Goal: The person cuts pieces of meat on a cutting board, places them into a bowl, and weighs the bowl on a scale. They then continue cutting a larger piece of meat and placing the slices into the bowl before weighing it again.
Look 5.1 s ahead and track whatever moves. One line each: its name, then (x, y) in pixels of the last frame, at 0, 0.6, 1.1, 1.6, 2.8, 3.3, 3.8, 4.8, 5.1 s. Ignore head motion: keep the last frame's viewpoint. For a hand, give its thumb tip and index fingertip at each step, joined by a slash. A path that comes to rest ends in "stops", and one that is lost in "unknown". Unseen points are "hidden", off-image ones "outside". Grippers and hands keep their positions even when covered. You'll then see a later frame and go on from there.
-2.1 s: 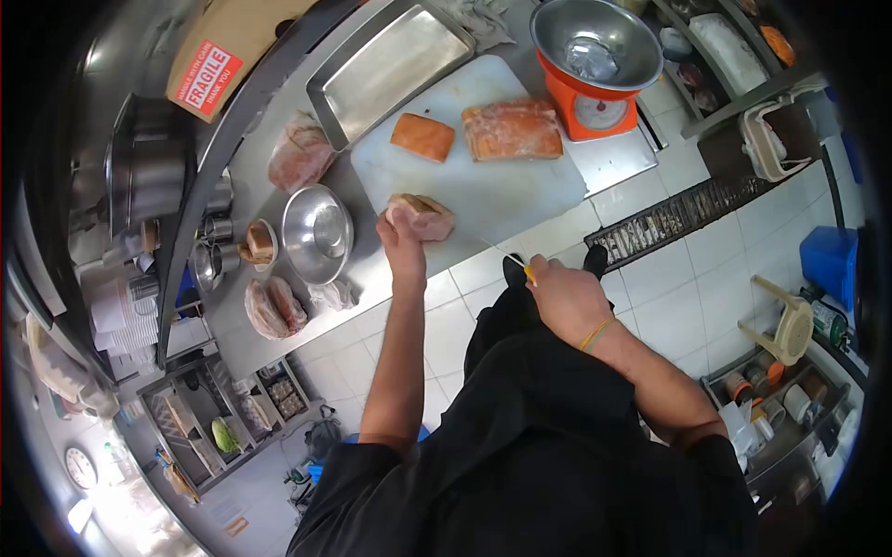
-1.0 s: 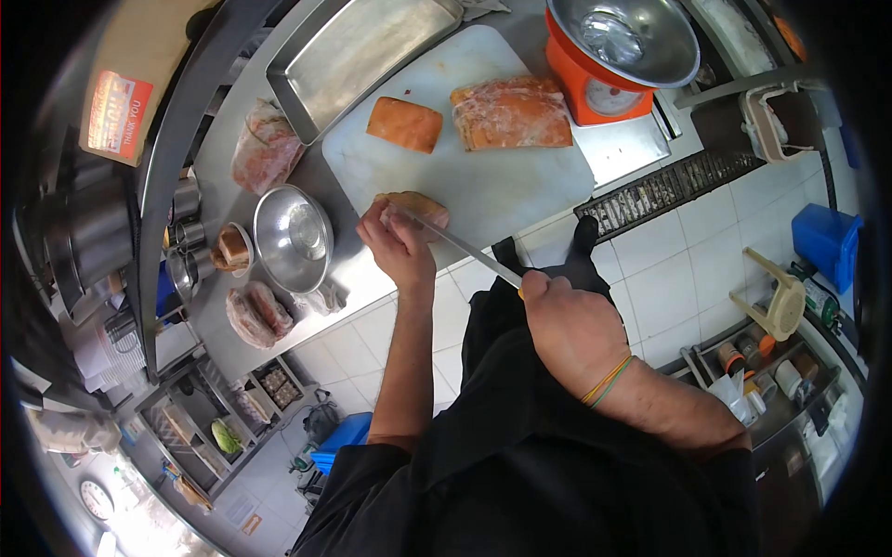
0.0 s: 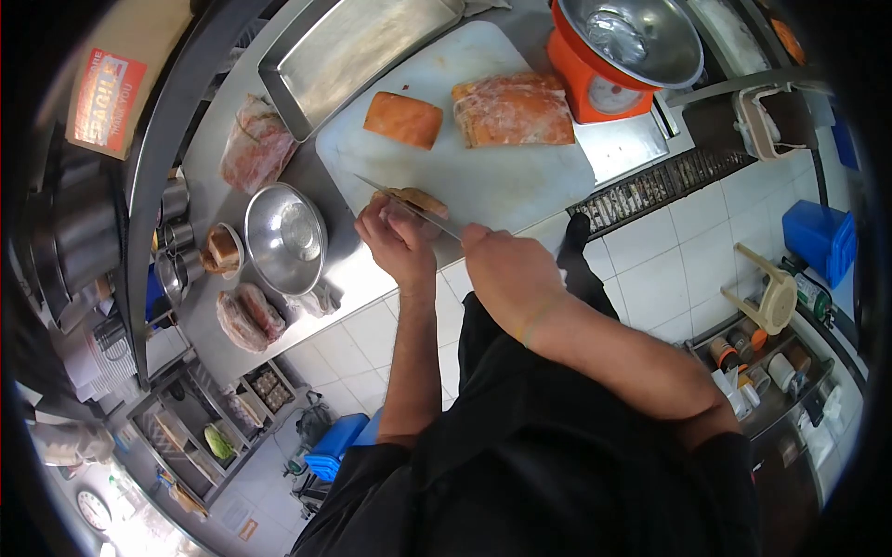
long knife with yellow handle: (443, 227) (436, 217) (427, 205) (497, 240) (536, 248) (527, 234) stops
squarish chunk of meat: (417, 210) (414, 209) (414, 217) (410, 222) (440, 227) (699, 19) (651, 45) (575, 41) (575, 41)
left hand: (395, 213)/(383, 200) (397, 214)/(384, 201) (400, 213)/(386, 200) (396, 222)/(376, 210) (425, 244)/(434, 200) (697, 55)/outside (644, 68)/(605, 12) (564, 24)/(561, 19) (570, 43)/(568, 36)
right hand: (485, 258)/(488, 248) (474, 251)/(477, 239) (467, 235)/(470, 227) (536, 271)/(541, 257) (572, 289)/(582, 272) (557, 269)/(560, 248) stops

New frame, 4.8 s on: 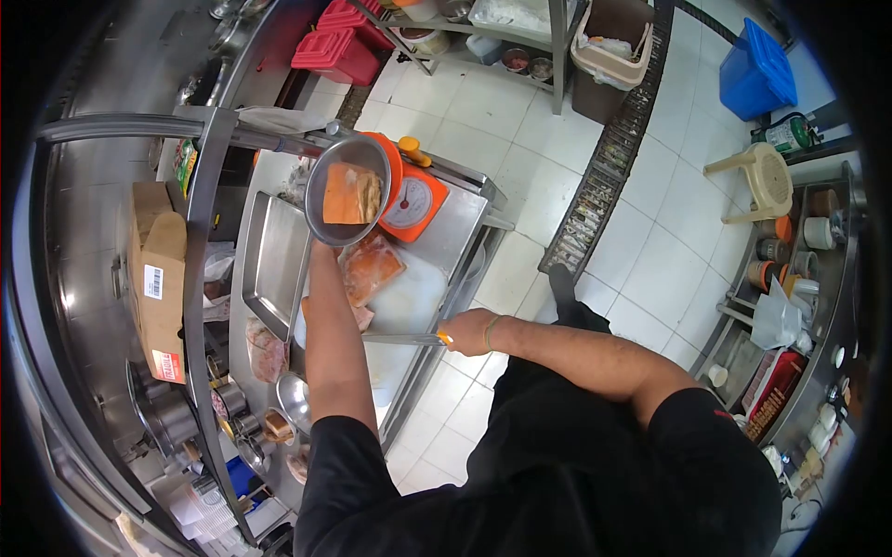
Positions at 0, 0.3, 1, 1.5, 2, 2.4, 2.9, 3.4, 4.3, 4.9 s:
long knife with yellow handle: (421, 338) (419, 338) (417, 338) (418, 337) (411, 362) (414, 377) (388, 370) (386, 350) (389, 378) (387, 379)
squarish chunk of meat: (351, 194) (351, 194) (351, 194) (347, 209) (379, 370) (380, 370) (378, 371) (365, 370) stops
left hand: (348, 191)/(351, 184) (358, 202)/(360, 193) (351, 194)/(319, 176) (359, 210)/(309, 186) (357, 372)/(345, 381) (352, 374)/(346, 378) (352, 372)/(345, 376) (370, 390)/(331, 372) (372, 378)/(345, 369) (374, 376)/(344, 367)
right hand: (453, 351)/(450, 336) (451, 350)/(449, 335) (451, 348)/(448, 333) (450, 347)/(449, 335) (444, 373)/(447, 358) (442, 387)/(444, 376) (416, 375)/(415, 368) (414, 356)/(412, 342) (417, 389)/(418, 379) (418, 389)/(417, 380)

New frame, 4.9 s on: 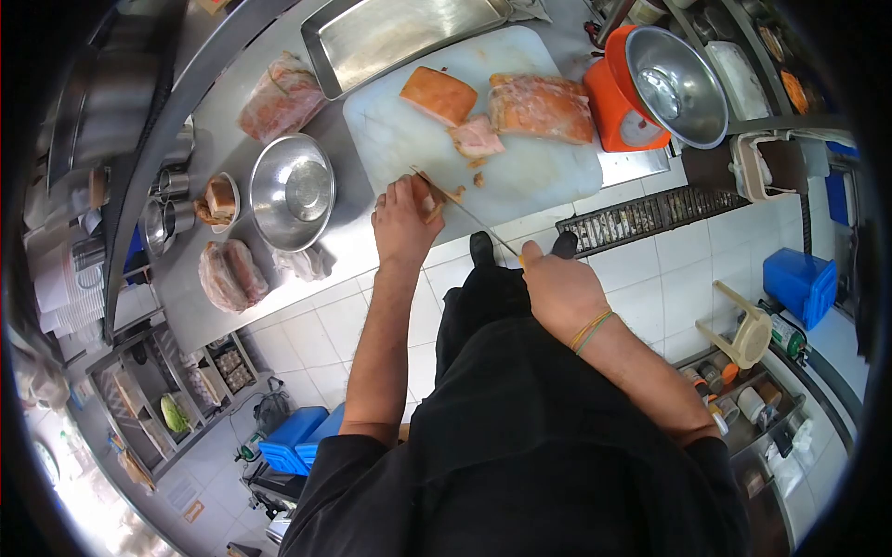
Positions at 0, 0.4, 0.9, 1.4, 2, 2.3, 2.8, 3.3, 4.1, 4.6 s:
long knife with yellow handle: (496, 237) (489, 231) (490, 234) (491, 216) (490, 213) (483, 209) (518, 237) (559, 256) (446, 246) (384, 238)
squarish chunk of meat: (428, 201) (426, 198) (426, 197) (406, 205) (463, 15) (488, 14) (478, 5) stops
square pink meat slice: (475, 136) (475, 136) (475, 136) (475, 136) (475, 136) (475, 136) (475, 136) (485, 146) (353, 161) (289, 176)
left hand: (436, 215)/(408, 180) (434, 219)/(411, 181) (435, 217)/(413, 181) (432, 219)/(389, 186) outside outside (419, 94)/(411, 88) (515, 175)/(495, 134) (432, 181)/(424, 161) (285, 173)/(273, 164)
right hand: (535, 275)/(537, 265) (533, 269)/(529, 256) (525, 266)/(523, 259) (525, 246)/(526, 232) (524, 246)/(529, 227) (516, 246)/(521, 228) (550, 276)/(560, 259) (562, 298)/(571, 301) (442, 273)/(458, 275) (401, 274)/(422, 259)

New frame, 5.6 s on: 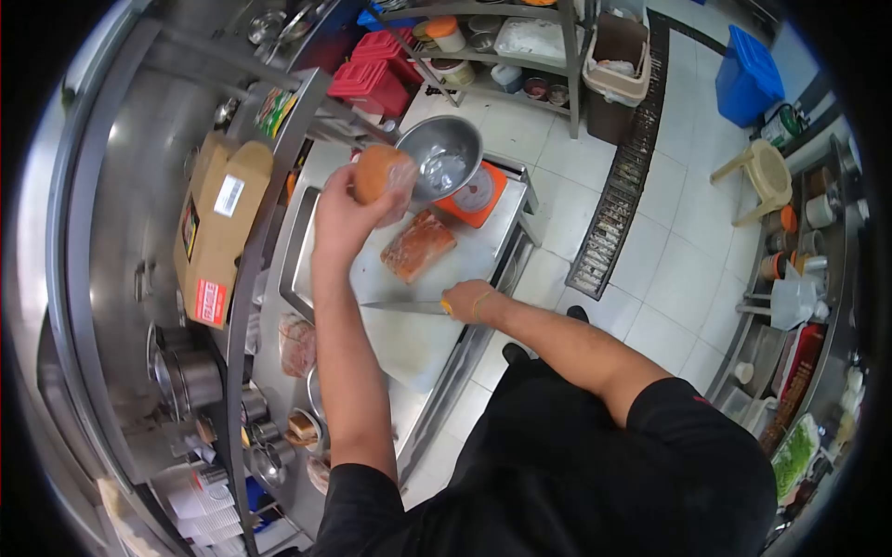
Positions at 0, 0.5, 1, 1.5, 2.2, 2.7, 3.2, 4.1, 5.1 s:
long knife with yellow handle: (424, 306) (425, 306) (426, 304) (426, 304) (426, 305) (440, 312) (459, 334) (463, 328) (427, 333)
oblong orange-skinned chunk of meat: (383, 178) (434, 162) (434, 161) (425, 157) (378, 343) (399, 345) (412, 353) (405, 336) (408, 333)
left hand: (396, 196)/(366, 175) (450, 176)/(411, 157) (451, 175)/(411, 154) (439, 161)/(412, 152) (372, 347)/(366, 323) (411, 366)/(371, 348) (387, 369)/(387, 335) (416, 341)/(379, 327) (418, 335)/(393, 324)
right hand: (456, 311)/(455, 308) (457, 311)/(456, 308) (456, 309)/(455, 307) (456, 309)/(455, 305) (455, 316)/(456, 301) (468, 323)/(471, 309) (489, 348)/(491, 332) (490, 346)/(496, 332) (459, 344)/(460, 340)

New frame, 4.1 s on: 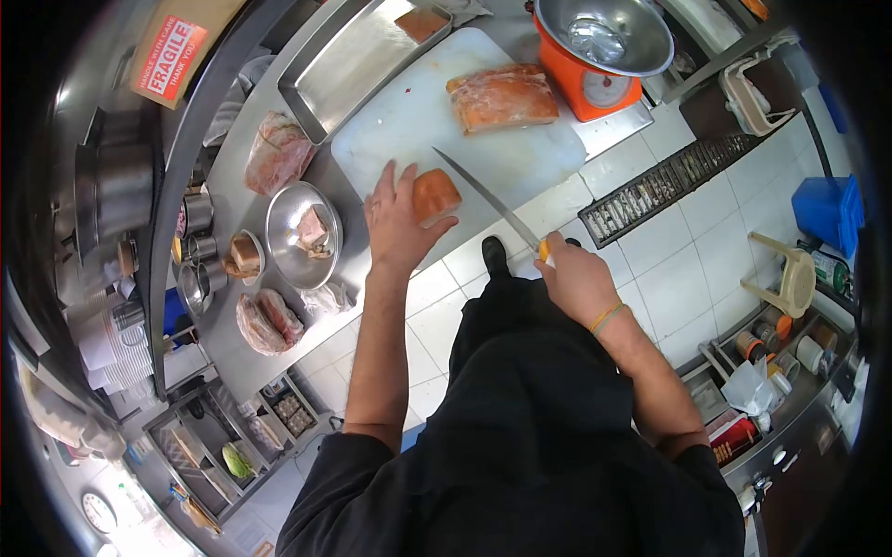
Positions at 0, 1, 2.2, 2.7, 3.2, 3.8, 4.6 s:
long knife with yellow handle: (519, 226) (481, 214) (504, 215) (483, 242) (490, 235) (492, 250) (472, 231)
oblong orange-skinned chunk of meat: (433, 196) (433, 191) (420, 207) (412, 217) (409, 209) (422, 204) (430, 192)
left hand: (447, 209)/(408, 172) (451, 203)/(427, 174) (413, 187)/(403, 181) (388, 204)/(372, 199) (414, 219)/(382, 189) (393, 198)/(386, 191) (398, 193)/(395, 194)
right hand: (542, 266)/(555, 253) (521, 251)/(523, 245) (531, 249)/(540, 234) (513, 286)/(526, 272) (518, 272)/(530, 258) (531, 288)/(539, 279) (512, 270)/(516, 263)

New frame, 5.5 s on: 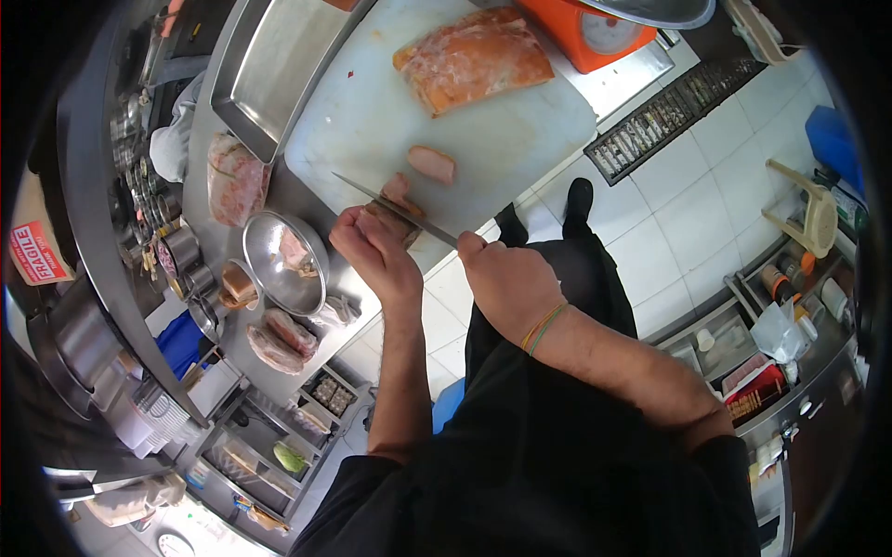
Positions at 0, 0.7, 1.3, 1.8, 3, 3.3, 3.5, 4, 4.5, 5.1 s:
long knife with yellow handle: (435, 233) (418, 215) (462, 218) (492, 238) (516, 239) (435, 293) (408, 298) (629, 212) (595, 225) (547, 180)
oblong orange-skinned chunk of meat: (394, 223) (393, 224) (375, 234) (281, 52) (313, 26) stops
large slab of meat: (472, 60) (472, 60) (472, 60) (472, 60) (472, 60) (472, 60) (472, 60) (504, 56) (474, 59) (410, 112)
small oval meat slices: (431, 164) (431, 164) (431, 164) (431, 164) (445, 176) (378, 206) (340, 226) (270, 268) stops
left hand: (365, 218)/(362, 213) (365, 220)/(363, 214) (367, 229)/(330, 214) (268, 20)/(264, 44) (450, 167)/(425, 152) (335, 239)/(317, 227) (259, 270)/(253, 268) (503, 115)/(469, 27) (495, 82)/(473, 26) (374, 151)/(354, 124)
right hand: (481, 270)/(484, 257) (466, 247)/(465, 237) (516, 251)/(514, 237) (542, 285)/(552, 258) (533, 271)/(555, 265) (465, 320)/(486, 299) (453, 329)/(475, 295) (627, 270)/(643, 277) (604, 283)/(623, 287) (568, 235)/(595, 220)

